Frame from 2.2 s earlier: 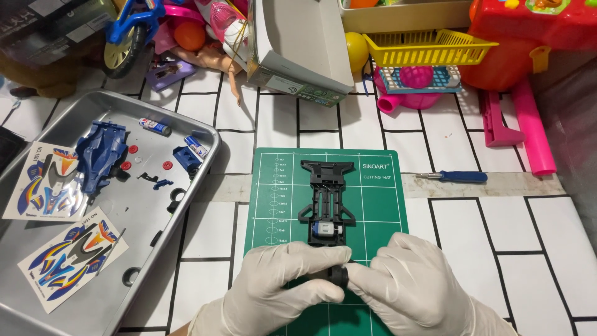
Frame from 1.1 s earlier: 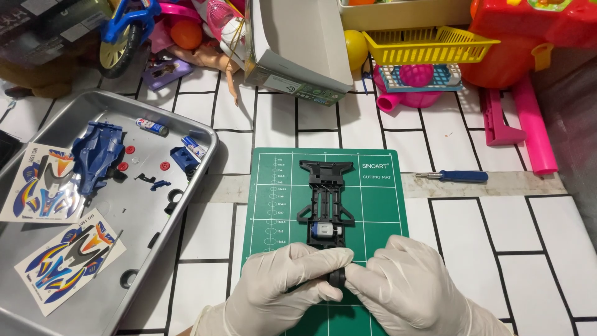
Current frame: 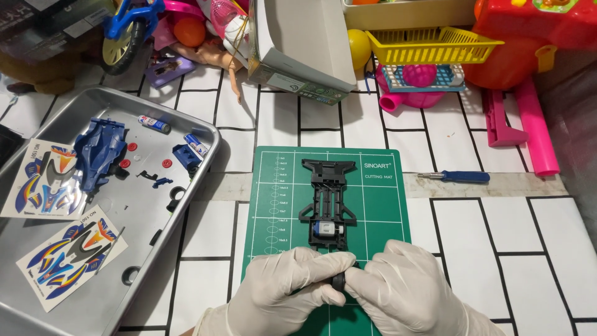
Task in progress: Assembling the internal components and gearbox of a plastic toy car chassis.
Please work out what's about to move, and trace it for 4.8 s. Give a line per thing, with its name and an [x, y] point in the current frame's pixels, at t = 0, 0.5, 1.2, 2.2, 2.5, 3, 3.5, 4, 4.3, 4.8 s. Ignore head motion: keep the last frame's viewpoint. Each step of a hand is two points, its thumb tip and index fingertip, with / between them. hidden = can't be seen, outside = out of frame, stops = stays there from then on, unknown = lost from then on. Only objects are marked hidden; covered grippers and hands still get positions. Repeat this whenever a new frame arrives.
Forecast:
black wheel with metal axle: [339, 281] [339, 282] [337, 281] [341, 268] [340, 274] [341, 275] [340, 264] [340, 269] stops
left hand: [345, 297]/[344, 260] [345, 298]/[344, 261] [344, 300]/[343, 259] [335, 286]/[341, 249] [342, 289]/[345, 256] [339, 292]/[345, 260] [336, 282]/[341, 245] [340, 282]/[345, 247] [340, 259]/[357, 258] [341, 285]/[345, 256]
right hand: [346, 276]/[353, 273] [346, 277]/[352, 274] [345, 272]/[350, 277] [356, 269]/[358, 258] [351, 272]/[352, 262] [353, 273]/[354, 265] [351, 266]/[354, 256] stops

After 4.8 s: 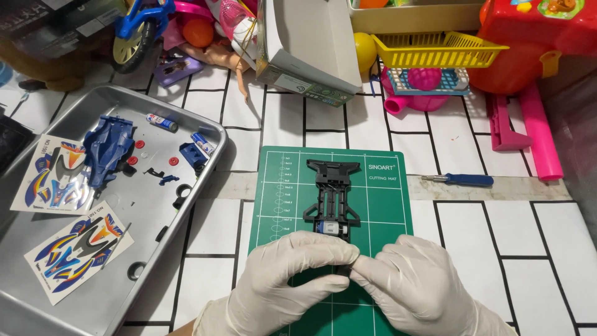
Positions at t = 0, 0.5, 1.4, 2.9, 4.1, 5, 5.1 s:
black toy car chassis with motor: [332, 205] [332, 205] [332, 205] [332, 205] [338, 226] [340, 232] [340, 233]
black wheel with metal axle: [343, 270] [337, 257] [351, 245] [403, 199] hidden [383, 206] [383, 206]
left hand: [346, 283]/[350, 254] [336, 267]/[341, 239] [319, 239]/[314, 203] [217, 176]/[223, 176] [315, 214]/[313, 209] [318, 222]/[315, 222] [319, 221]/[315, 222]
right hand: [359, 267]/[357, 255] [358, 264]/[357, 251] [368, 261]/[366, 247] [386, 186]/[379, 180] [380, 194]/[370, 191] [383, 214]/[374, 196] [380, 215]/[375, 195]

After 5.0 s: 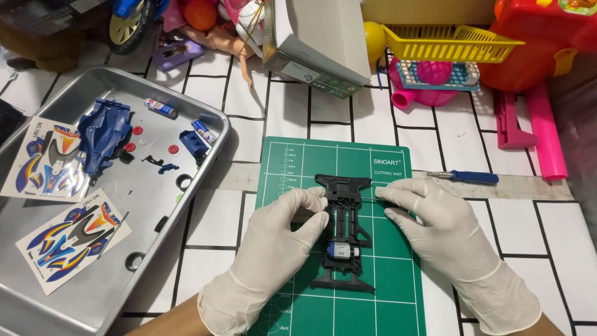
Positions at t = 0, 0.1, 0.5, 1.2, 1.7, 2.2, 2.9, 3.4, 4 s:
black toy car chassis with motor: [343, 229] [343, 229] [343, 230] [344, 234] [344, 234] [345, 232] [356, 234] [353, 240] [351, 241]
black wheel with metal axle: [388, 203] [388, 203] [384, 202] [377, 206] [374, 208] [375, 207] [380, 201] [377, 205] [375, 207]
left hand: [322, 217]/[319, 217] [323, 217]/[318, 218] [323, 218]/[318, 218] [325, 220]/[321, 221] [326, 219]/[321, 223] [327, 220]/[319, 223] [315, 210]/[326, 189] [320, 216]/[327, 193] [320, 215]/[328, 194]
right hand: [387, 211]/[379, 192] [385, 212]/[380, 192] [379, 211]/[380, 190] [372, 213]/[374, 195] [370, 214]/[373, 199] [372, 213]/[374, 196] [378, 207]/[378, 191] [374, 211]/[374, 195] [373, 214]/[373, 196]

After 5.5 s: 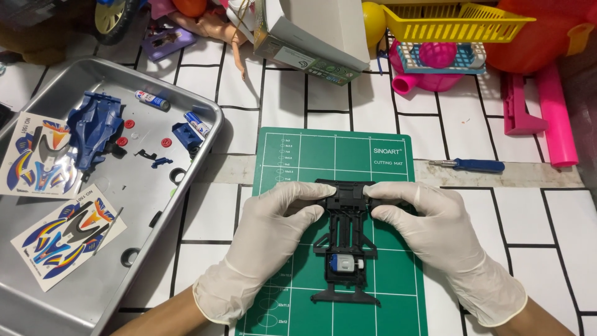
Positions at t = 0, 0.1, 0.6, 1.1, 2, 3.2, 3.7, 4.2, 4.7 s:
left hand: [319, 211]/[328, 191] [319, 210]/[328, 192] [319, 210]/[329, 191] [320, 212]/[328, 192] [320, 208]/[323, 186] [321, 210]/[324, 194] [322, 209]/[326, 190] [320, 208]/[331, 190] [311, 195]/[315, 178]

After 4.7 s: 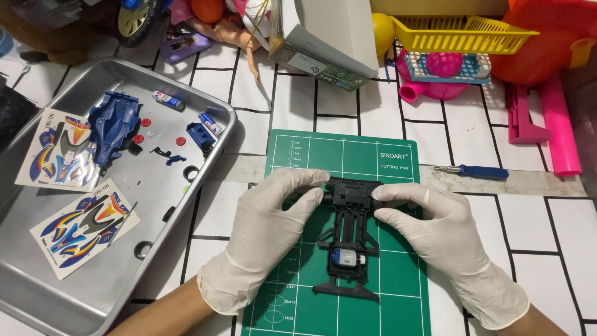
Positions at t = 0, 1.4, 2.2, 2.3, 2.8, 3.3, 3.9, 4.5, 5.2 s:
black toy car chassis with motor: [350, 234] [359, 233] [366, 239] [367, 238] [377, 242] [380, 249] [376, 256] stops
black wheel with metal axle: [379, 204] [389, 203] [404, 211] [404, 210] [415, 213] [416, 216] [413, 223] [411, 225] [412, 228]
small black wheel hub: [326, 198] [334, 198] [346, 202] [346, 201] [356, 204] [358, 216] [355, 224] hidden hidden
black rubber tire: [191, 173] hidden hidden hidden [334, 201] [343, 217] [345, 222] [347, 226] [347, 229]
left hand: [319, 194]/[323, 177] [191, 171]/[197, 179] [215, 163]/[211, 131] [247, 164]/[245, 141] [339, 214]/[341, 189] [346, 230]/[348, 202] [341, 236]/[342, 214] [341, 237]/[342, 216] [342, 242]/[339, 221]
right hand: [378, 213]/[378, 196] [385, 217]/[384, 174] [380, 224]/[382, 187] [379, 222]/[382, 188] [377, 219]/[389, 193] [364, 229]/[381, 190] [360, 231]/[374, 198] [358, 233]/[370, 205] [356, 235]/[372, 206]

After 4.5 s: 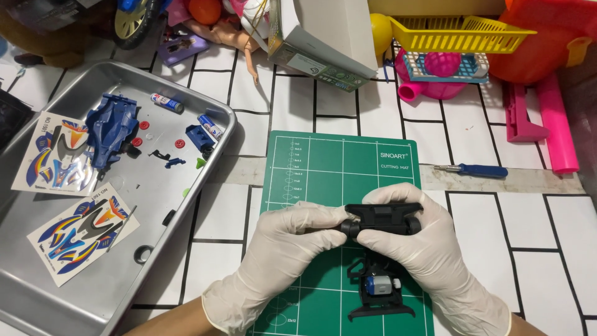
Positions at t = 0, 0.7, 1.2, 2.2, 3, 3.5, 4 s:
black toy car chassis with motor: [380, 260] [378, 262] [375, 262] [369, 254] [370, 261] stops
black wheel with metal axle: [413, 226] [414, 229] [412, 230] [405, 225] [405, 231] stops
left hand: [343, 239]/[344, 218] [344, 244]/[341, 223] [349, 249]/[344, 221] [342, 228]/[342, 206] [339, 241]/[331, 225] [342, 247]/[332, 230] [338, 238]/[341, 217]
right hand: [360, 234]/[371, 206] [358, 237]/[373, 207] [358, 239]/[370, 210] [351, 231]/[379, 170] [349, 239]/[376, 188] [348, 242]/[373, 192] [350, 237]/[372, 177]

